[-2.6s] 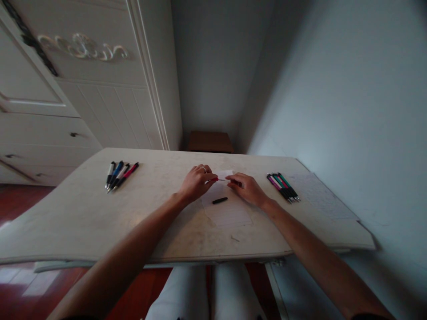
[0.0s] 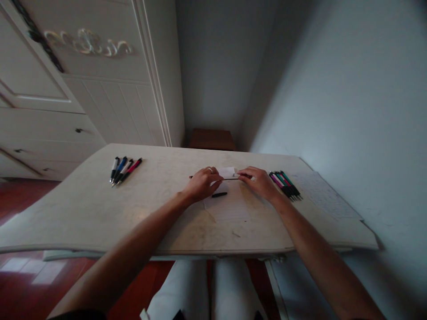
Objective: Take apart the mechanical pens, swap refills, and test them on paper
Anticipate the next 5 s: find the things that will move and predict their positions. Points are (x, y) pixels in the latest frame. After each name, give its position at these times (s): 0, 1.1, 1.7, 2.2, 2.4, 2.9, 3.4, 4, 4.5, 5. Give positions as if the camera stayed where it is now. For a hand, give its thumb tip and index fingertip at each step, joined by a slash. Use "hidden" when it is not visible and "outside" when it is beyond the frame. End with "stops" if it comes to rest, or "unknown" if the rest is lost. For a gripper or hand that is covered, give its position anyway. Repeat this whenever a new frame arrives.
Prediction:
thin pen refill: (232, 179) (231, 174) (231, 176) (230, 176) (230, 176) (236, 173) (239, 170) stops
left hand: (221, 181)/(224, 181) (217, 175)/(217, 177) (217, 176)/(217, 178) (217, 176)/(217, 177) (218, 176)/(218, 177) (219, 173)/(220, 169) (228, 181)/(229, 180) (217, 166)/(215, 165) (217, 164)/(215, 163) (217, 170)/(217, 166)
right hand: (239, 176)/(235, 175) (246, 175)/(241, 174) (244, 174)/(240, 173) (242, 175)/(238, 172) (240, 176)/(237, 171) (241, 174)/(240, 168) (246, 172)/(245, 168) stops

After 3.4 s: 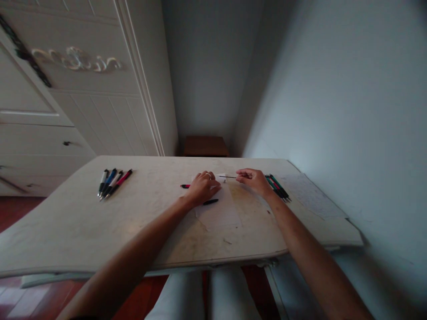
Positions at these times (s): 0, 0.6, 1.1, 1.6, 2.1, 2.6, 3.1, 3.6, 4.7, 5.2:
pink pen barrel: (187, 187) (187, 187) (187, 187) (187, 187) (187, 187) (187, 187) (187, 187) (187, 187) (198, 181) (205, 183)
thin pen refill: (230, 177) (230, 176) (230, 175) (229, 175) (227, 178) (226, 180) (227, 178) (228, 177) (226, 179) (223, 182)
left hand: (220, 188)/(220, 187) (208, 174)/(206, 173) (207, 172)/(206, 171) (207, 178)/(208, 174) (205, 180)/(208, 174) (206, 181)/(210, 173) (210, 181)/(209, 169) (194, 187)/(194, 176) (193, 182)/(193, 182) (199, 185)/(198, 184)

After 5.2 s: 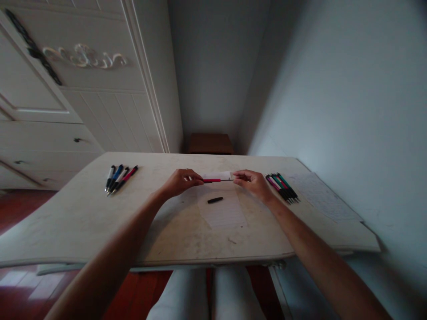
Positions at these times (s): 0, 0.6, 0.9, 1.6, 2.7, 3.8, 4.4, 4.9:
thin pen refill: (228, 180) (228, 177) (228, 178) (229, 176) (227, 179) (227, 179) (219, 163) (224, 168)
right hand: (234, 181)/(233, 175) (235, 179)/(234, 173) (234, 178)/(233, 173) (236, 177)/(234, 171) (233, 180)/(231, 174) (232, 180)/(230, 173) (232, 181)/(234, 167) (226, 192)/(223, 188)

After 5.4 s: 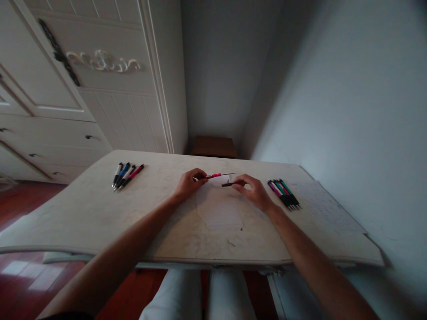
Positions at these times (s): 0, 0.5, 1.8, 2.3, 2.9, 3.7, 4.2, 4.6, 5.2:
black pen grip section: (229, 184) (241, 173) (233, 181) (232, 181) (232, 182) (235, 178) stops
left hand: (208, 180)/(206, 178) (206, 178)/(205, 177) (210, 184)/(211, 183) (211, 184)/(210, 183) (211, 183)/(211, 184) (216, 184)/(213, 174) (212, 181)/(212, 171) (212, 179)/(211, 178) (213, 181)/(211, 182)
right hand: (233, 186)/(233, 185) (245, 175)/(246, 172) (235, 182)/(235, 182) (235, 181)/(236, 185) (237, 177)/(238, 189) (240, 175)/(241, 185) (239, 176)/(240, 183) stops

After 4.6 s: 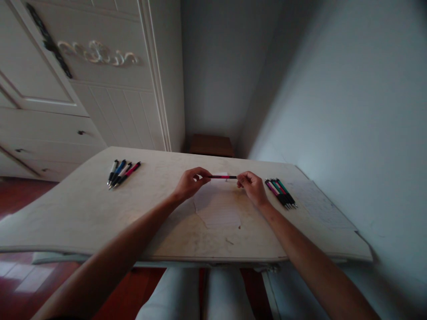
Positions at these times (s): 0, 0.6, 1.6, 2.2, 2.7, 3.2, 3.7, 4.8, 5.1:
pink pen barrel: (217, 177) (217, 178) (218, 178) (217, 178) (212, 172) (212, 170) (211, 168) (211, 173) (212, 173)
black pen grip section: (234, 177) (233, 178) (233, 178) (233, 180) (227, 177) (226, 173) (225, 170) (223, 179) (225, 179)
small metal pen tip cone: (226, 180) (226, 180) (226, 180) (226, 180) (226, 180) hidden hidden (236, 182) (234, 181)
left hand: (211, 177)/(210, 176) (212, 179)/(210, 181) (212, 178)/(210, 186) (209, 178)/(212, 178) (204, 171)/(206, 168) stops
right hand: (238, 175)/(239, 181) (238, 176)/(239, 180) (237, 177)/(238, 181) (236, 176)/(239, 188) (237, 182)/(232, 171) (233, 185)/(229, 172) (235, 185)/(232, 183) (237, 178)/(238, 178) (235, 182)/(236, 179)

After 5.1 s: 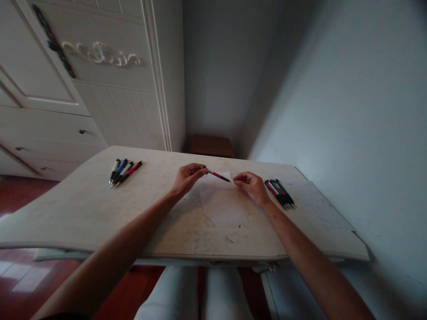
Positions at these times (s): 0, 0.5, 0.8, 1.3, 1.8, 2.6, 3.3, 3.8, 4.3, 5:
black pen grip section: (225, 179) (226, 179) (226, 177) (227, 176) (230, 175) (232, 174) stops
left hand: (208, 170)/(207, 168) (208, 170)/(207, 168) (208, 169)/(207, 167) (208, 169)/(207, 167) (211, 178)/(209, 174) (213, 179)/(211, 174) (211, 174)/(209, 174) (210, 177)/(209, 179) (211, 175)/(207, 184) (213, 181)/(211, 177)
right hand: (235, 182)/(236, 179) (233, 182)/(235, 179) (233, 181)/(235, 178) (233, 180)/(236, 177) (237, 178)/(240, 175) (239, 177)/(241, 174) (239, 176)/(242, 173) (238, 177)/(241, 176) (240, 176)/(243, 175) (240, 175)/(244, 174)

